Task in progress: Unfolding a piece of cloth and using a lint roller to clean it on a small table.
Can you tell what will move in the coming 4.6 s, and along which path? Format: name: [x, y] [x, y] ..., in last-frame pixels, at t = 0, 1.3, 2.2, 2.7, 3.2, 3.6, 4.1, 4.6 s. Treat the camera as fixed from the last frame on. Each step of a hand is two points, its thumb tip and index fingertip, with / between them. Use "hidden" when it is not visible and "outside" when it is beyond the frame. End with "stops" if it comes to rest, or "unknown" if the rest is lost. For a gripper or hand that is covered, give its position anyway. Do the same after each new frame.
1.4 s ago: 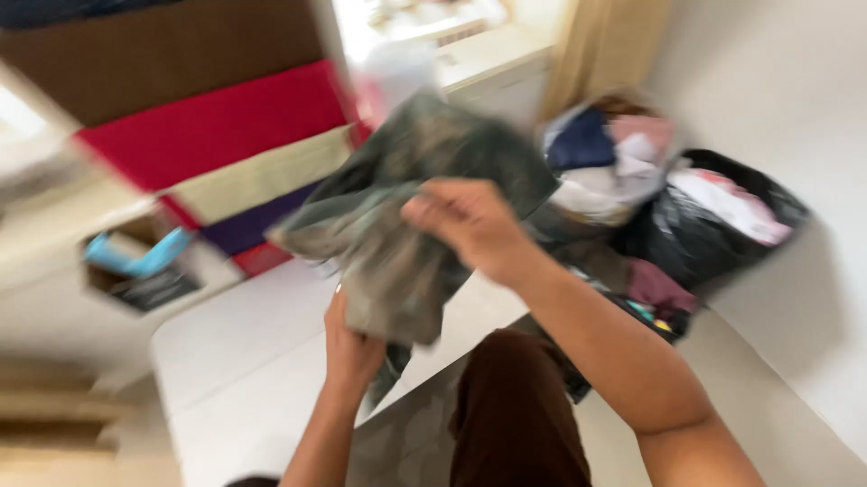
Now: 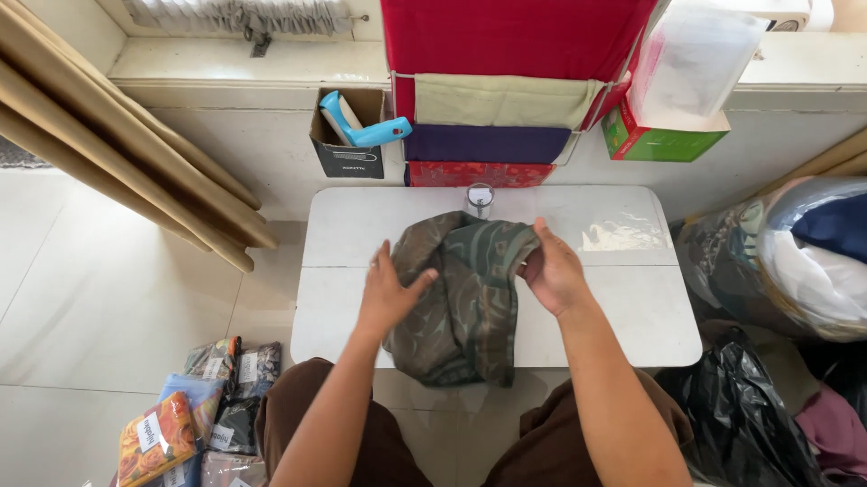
green and brown patterned cloth: [463, 295] [440, 307] [430, 305] [370, 296] [367, 303] [356, 304] [301, 234] [394, 276]
left hand: [437, 278]/[385, 245] [384, 243]/[388, 239] [344, 270]/[336, 226] [218, 220]/[228, 233] [157, 262]/[175, 260] [145, 287]/[165, 284] [26, 189]/[64, 175] [336, 244]/[333, 245]
right hand: [544, 219]/[521, 239] [465, 281]/[469, 282] [503, 275]/[495, 247] [518, 285]/[519, 264] [539, 265]/[536, 256] [548, 263]/[546, 251] [611, 210]/[617, 208] [563, 243]/[569, 231]

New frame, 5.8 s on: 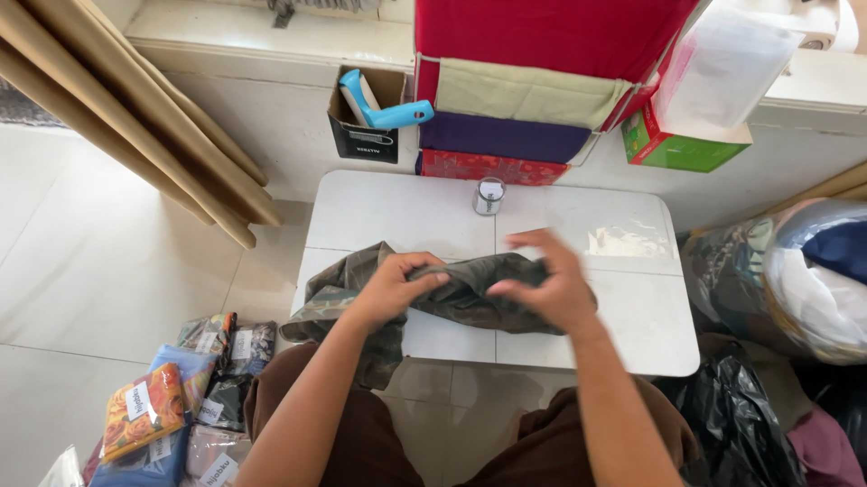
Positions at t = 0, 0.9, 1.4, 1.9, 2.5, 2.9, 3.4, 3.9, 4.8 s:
green and brown patterned cloth: [427, 295] [447, 281] [472, 278] [483, 278] [463, 293] stops
left hand: [445, 279]/[451, 276] [382, 243]/[402, 213] [342, 249]/[357, 211] [331, 248]/[332, 230] [439, 291]/[422, 307] [432, 315]/[443, 269] [429, 257]/[430, 273] [437, 290]/[442, 259] [430, 258]/[423, 260]
right hand: [489, 293]/[507, 241] [547, 242]/[546, 234] [624, 231]/[623, 215] [699, 226]/[697, 222] [447, 306]/[445, 279] [475, 272]/[474, 271] [486, 260]/[487, 264] [485, 259]/[487, 268] [480, 264]/[483, 269]

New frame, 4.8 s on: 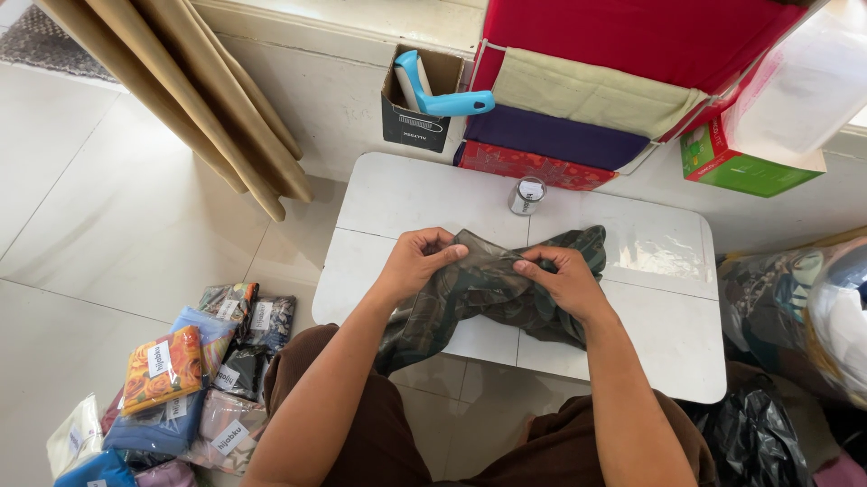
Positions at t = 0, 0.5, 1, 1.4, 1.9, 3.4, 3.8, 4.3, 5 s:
green and brown patterned cloth: [488, 287] [490, 274] [512, 285] [513, 281] [511, 269] [361, 295] [348, 320] [442, 254] [436, 247]
left hand: [465, 251]/[457, 253] [362, 193]/[369, 206] [470, 248]/[464, 249] [480, 257]/[473, 261] [491, 269]/[479, 267] [115, 164]/[103, 155] [182, 216]/[172, 211] [473, 18]/[457, 21] [240, 197]/[238, 194]
right hand: [514, 263]/[516, 269] [629, 253]/[633, 241] [563, 258]/[570, 252] [581, 235]/[584, 240] [500, 255]/[491, 265] [576, 345]/[577, 319] [487, 422]/[507, 421] [444, 357]/[489, 318] [585, 274]/[590, 249]

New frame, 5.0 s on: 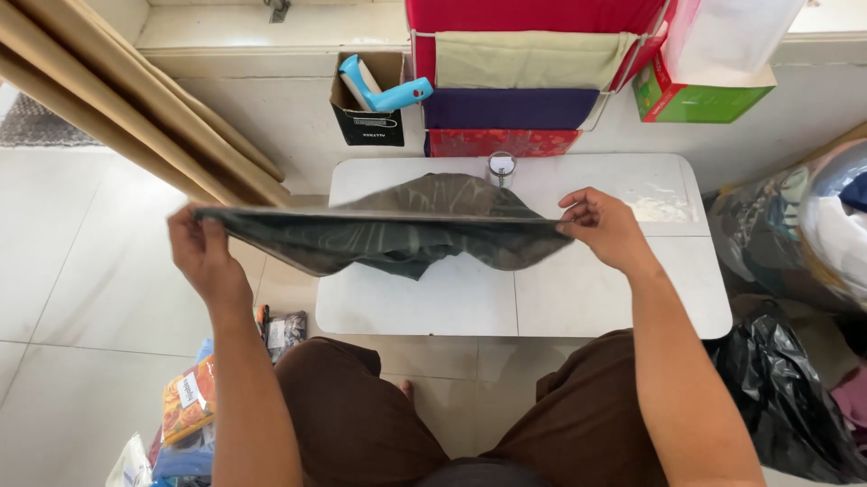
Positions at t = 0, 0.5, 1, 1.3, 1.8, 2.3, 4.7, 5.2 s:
green and brown patterned cloth: [406, 230] [395, 234] [384, 236] [454, 201] [482, 205] [472, 265] [469, 184] [475, 297]
left hand: [213, 213]/[210, 211] [223, 234]/[224, 233] [197, 181]/[204, 171] [122, 83]/[136, 70] [89, 32]/[123, 14] [167, 85]/[190, 86] [135, 160]/[145, 172] [280, 307]/[290, 316]
right hand: [560, 232]/[561, 208] [577, 247]/[577, 230] [698, 237]/[679, 230] outside outside [860, 214]/outside outside [758, 360]/[744, 351]

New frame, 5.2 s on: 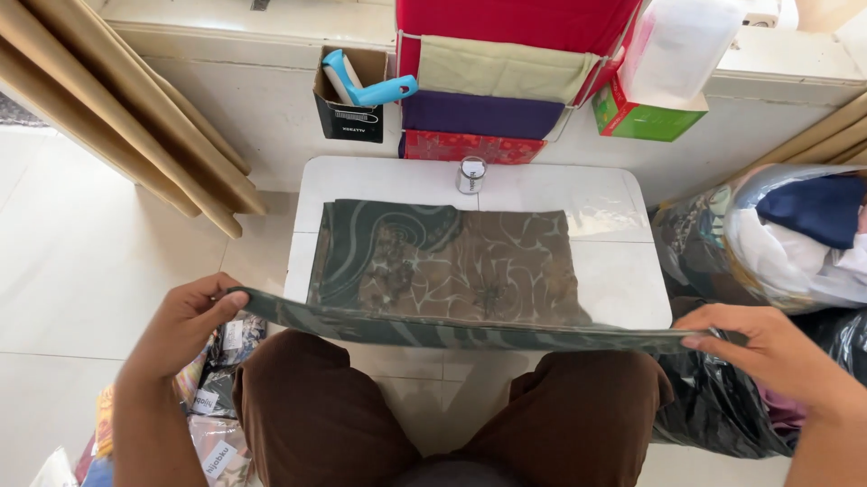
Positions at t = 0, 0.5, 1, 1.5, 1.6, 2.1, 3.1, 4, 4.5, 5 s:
green and brown patterned cloth: [447, 277] [449, 273] [447, 268] [436, 259] stops
blue lint roller: [360, 87] [360, 87] [360, 87] [360, 87] [360, 87] [360, 30] [583, 274] [559, 350] [531, 289] [350, 280]
left hand: [242, 298]/[252, 308] [305, 202]/[296, 215] [367, 253]/[369, 225] [375, 262]/[368, 232] [378, 260]/[371, 237] [370, 269]/[364, 251] [373, 283]/[373, 269] [350, 277]/[355, 257] [336, 278]/[344, 263] [296, 238]/[307, 226]
right hand: [690, 342]/[678, 336] [596, 226]/[595, 219] [530, 250]/[535, 215] [463, 194]/[461, 153] [415, 155]/[404, 113] [413, 60]/[391, 27] [594, 291]/[611, 277] [581, 363]/[583, 352] [559, 294]/[543, 278] [379, 282]/[357, 268]

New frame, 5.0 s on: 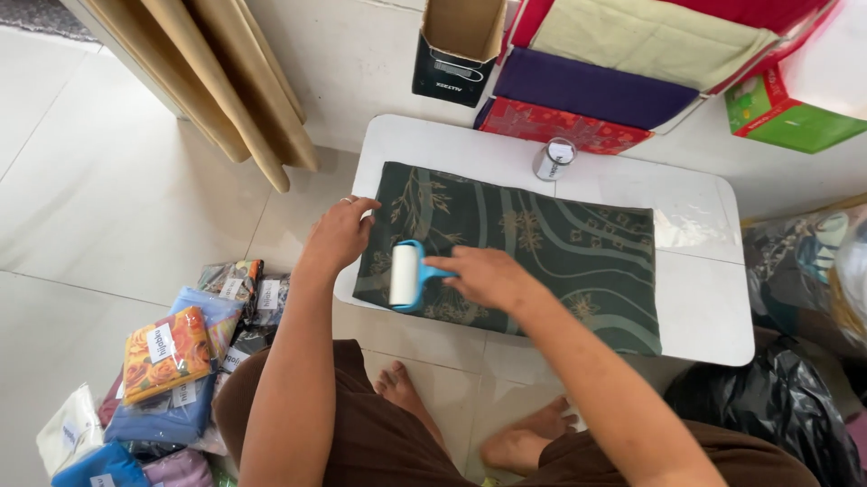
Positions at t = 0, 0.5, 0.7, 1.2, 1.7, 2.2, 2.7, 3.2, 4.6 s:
blue lint roller: [417, 273] [473, 287] [587, 308] [598, 277] [392, 225] [487, 276] [404, 177] [547, 218] [673, 361]
left hand: [367, 220]/[378, 208] [400, 262]/[403, 256] [403, 296]/[408, 279] [463, 325]/[452, 311] [475, 354]/[465, 338] [472, 361]/[469, 335] [475, 351]/[469, 337] [471, 346]/[468, 340] [425, 282]/[424, 265]
right hand: [450, 281]/[427, 262] [506, 304]/[486, 279] [626, 334]/[607, 304] [629, 296]/[616, 270] [418, 234]/[404, 214] [505, 298]/[502, 270] [411, 203]/[417, 181] [580, 230]/[566, 210] [698, 394]/[689, 367]

